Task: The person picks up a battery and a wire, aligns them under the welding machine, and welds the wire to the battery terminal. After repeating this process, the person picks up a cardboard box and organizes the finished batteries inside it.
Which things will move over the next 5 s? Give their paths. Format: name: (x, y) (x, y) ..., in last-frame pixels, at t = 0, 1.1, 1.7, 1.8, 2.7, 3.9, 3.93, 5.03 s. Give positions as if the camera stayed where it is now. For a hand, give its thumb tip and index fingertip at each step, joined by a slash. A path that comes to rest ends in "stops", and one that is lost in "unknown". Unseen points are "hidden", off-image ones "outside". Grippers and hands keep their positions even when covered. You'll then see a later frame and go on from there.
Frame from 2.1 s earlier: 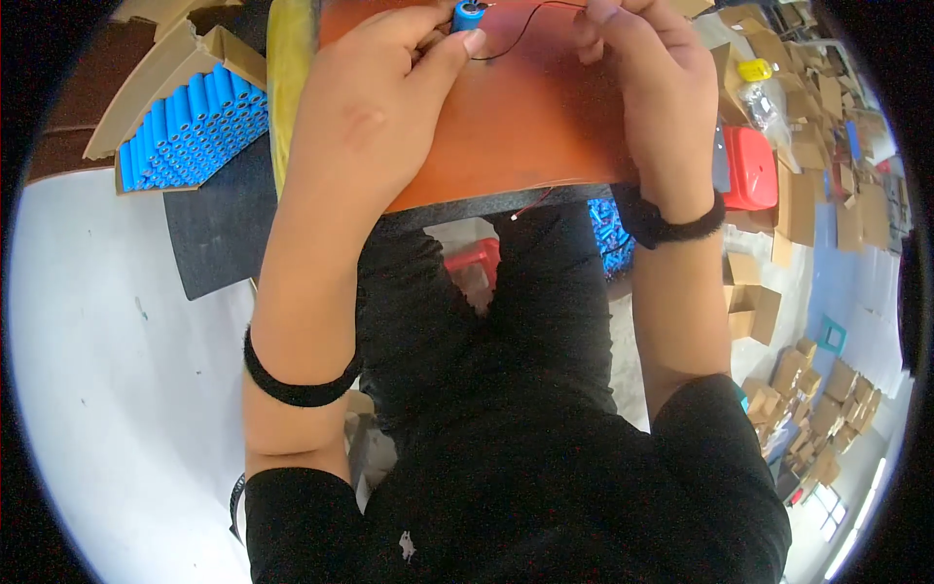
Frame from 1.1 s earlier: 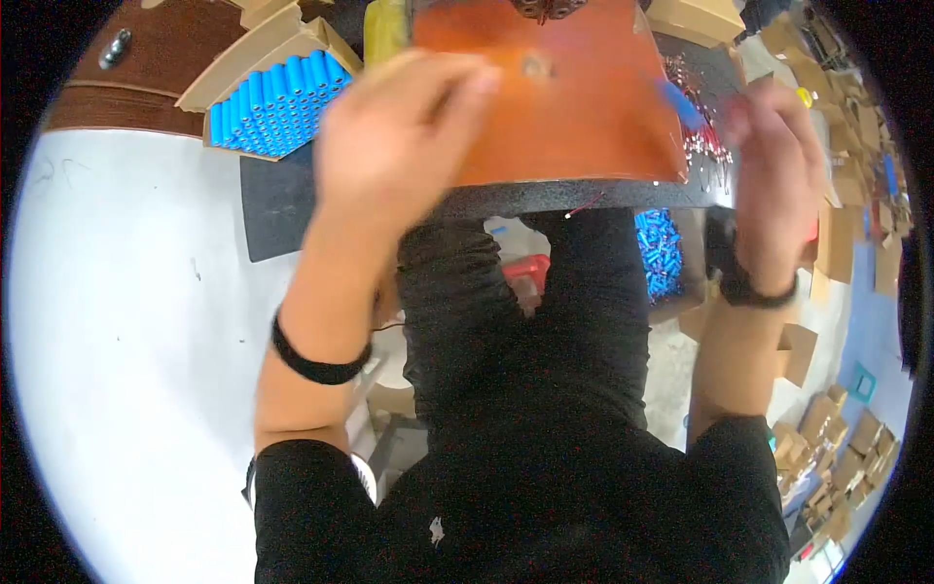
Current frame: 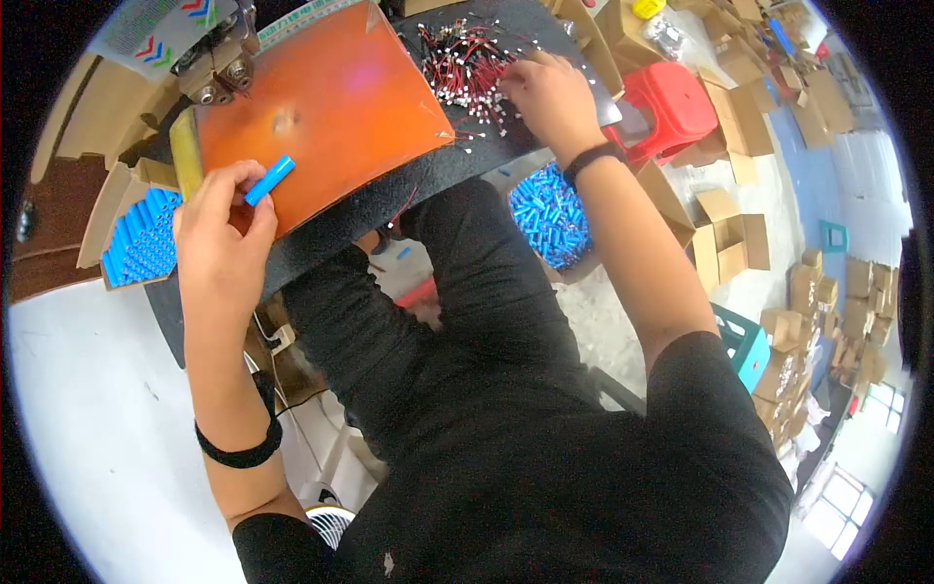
blue cylindrical battery: (270, 180) (282, 110) (277, 106) (275, 106) (286, 134) (273, 105) (273, 105) hidden
red and black wire lead: hidden (370, 62) (368, 91) (366, 91) (349, 64) (299, 101) (297, 101) hidden
left hand: (262, 202)/(257, 174) (290, 125)/(274, 106) (287, 123)/(265, 110) (287, 123)/(261, 109) (288, 123)/(273, 103) (282, 115)/(276, 108) (282, 116)/(276, 109) (164, 210)/(143, 188)
right hand: (510, 82)/(514, 73) (444, 71)/(431, 61) (424, 96)/(418, 85) (421, 94)/(419, 84) (398, 71)/(394, 64) (320, 59)/(329, 68) (319, 60)/(328, 69) (620, 178)/(616, 180)

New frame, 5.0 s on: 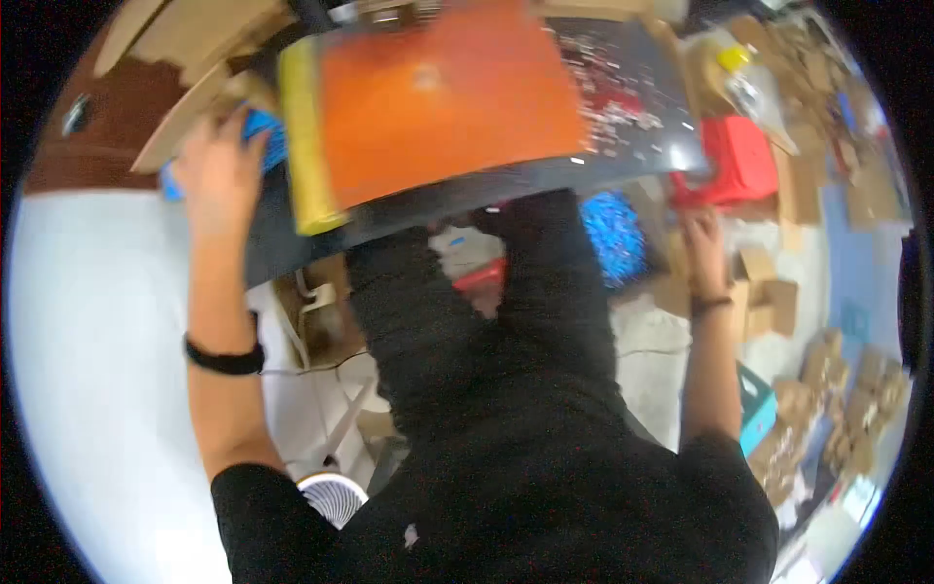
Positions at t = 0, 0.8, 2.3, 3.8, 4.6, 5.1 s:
blue cylindrical battery: hidden (362, 116) (383, 99) (406, 239) (366, 150) (398, 82)
red and black wire lead: hidden hidden hidden (495, 217) (525, 111) (478, 62)
left hand: (247, 133)/(228, 105) (351, 136)/(351, 102) (371, 115)/(380, 88) (469, 243)/(450, 232) (410, 140)/(394, 113) (406, 94)/(397, 80)
right hand: (689, 219)/(684, 220) (625, 118)/(637, 120) (686, 36)/(689, 44) (532, 228)/(523, 182) (547, 95)/(536, 88) (509, 53)/(504, 42)

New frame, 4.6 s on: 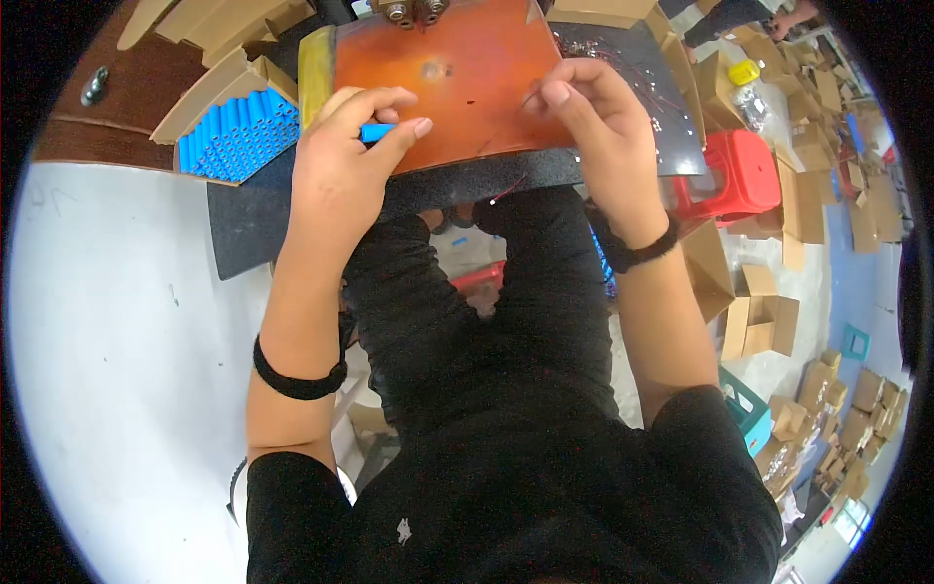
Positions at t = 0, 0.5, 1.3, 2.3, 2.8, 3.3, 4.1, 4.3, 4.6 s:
blue cylindrical battery: (376, 133) (411, 72) (425, 46) (412, 91) (433, 98) (427, 59) (428, 51) (423, 49) (494, 89)
red and black wire lead: (528, 102) (487, 56) (461, 44) (450, 82) (522, 32) (464, 59) (450, 52) (442, 52) (527, 69)
left hand: (419, 125)/(405, 100) (417, 83)/(410, 70) (433, 58)/(415, 48) (409, 82)/(420, 72) (438, 120)/(434, 98) (441, 69)/(423, 68) (443, 60)/(422, 50) (435, 65)/(410, 58) (442, 92)/(428, 88)
right hand: (549, 88)/(539, 82) (516, 49)/(512, 39) (504, 18)/(498, 23) (470, 100)/(458, 85) (497, 62)/(486, 50) (500, 77)/(505, 91) (481, 68)/(477, 78) (469, 59)/(465, 71) (557, 79)/(550, 95)

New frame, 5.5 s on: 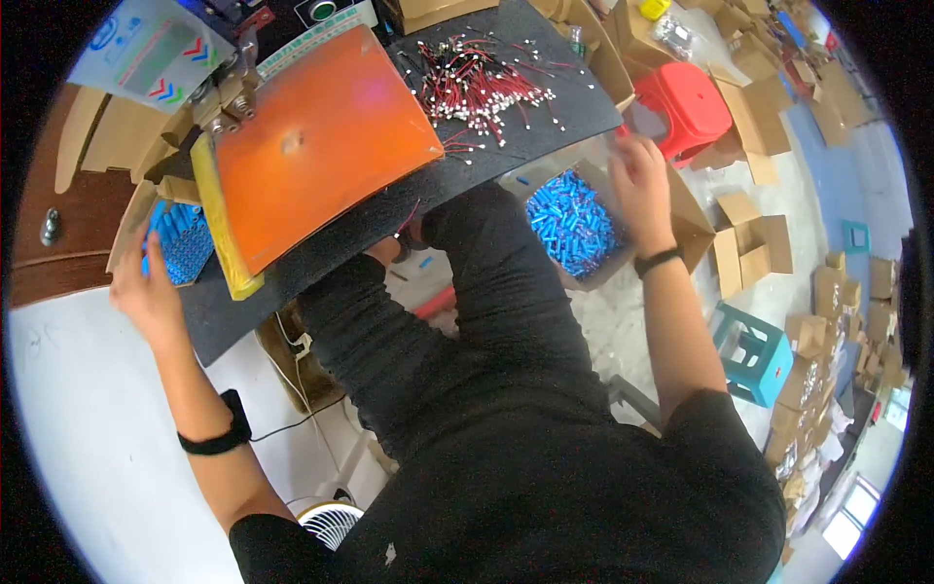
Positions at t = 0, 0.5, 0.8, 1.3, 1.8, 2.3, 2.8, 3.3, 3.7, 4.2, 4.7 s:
blue cylindrical battery: (149, 242) (276, 191) (277, 186) (288, 131) (279, 137) (276, 131) (282, 132) (271, 129) (279, 128) stops
red and black wire lead: hidden hidden (526, 33) (402, 141) (360, 126) (352, 122) (343, 108) (318, 114) (284, 130) (276, 129) (307, 119)
left hand: (157, 240)/(146, 229) (276, 209)/(272, 179) (281, 188)/(275, 169) (294, 142)/(278, 129) (289, 149)/(268, 135) (286, 141)/(266, 134) (291, 143)/(274, 130) (282, 147)/(273, 132) (285, 144)/(280, 137) stops
right hand: (609, 158)/(611, 149) (511, 86)/(516, 82) (551, 24)/(555, 17) (437, 151)/(436, 138) (411, 132)/(395, 121) (403, 123)/(388, 116) (389, 117)/(386, 105) (343, 125)/(341, 118) (317, 137)/(318, 121) (302, 131)/(305, 118) (321, 120)/(324, 113)

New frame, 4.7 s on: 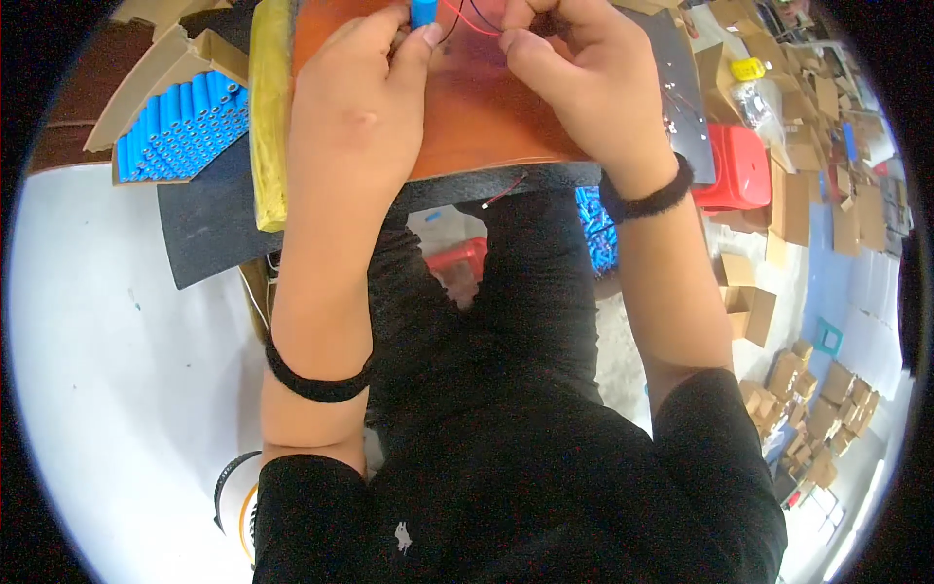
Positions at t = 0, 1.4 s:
left hand: (430, 34)/(411, 19) (159, 110)/(160, 84)
right hand: (506, 41)/(512, 35) (678, 187)/(684, 171)

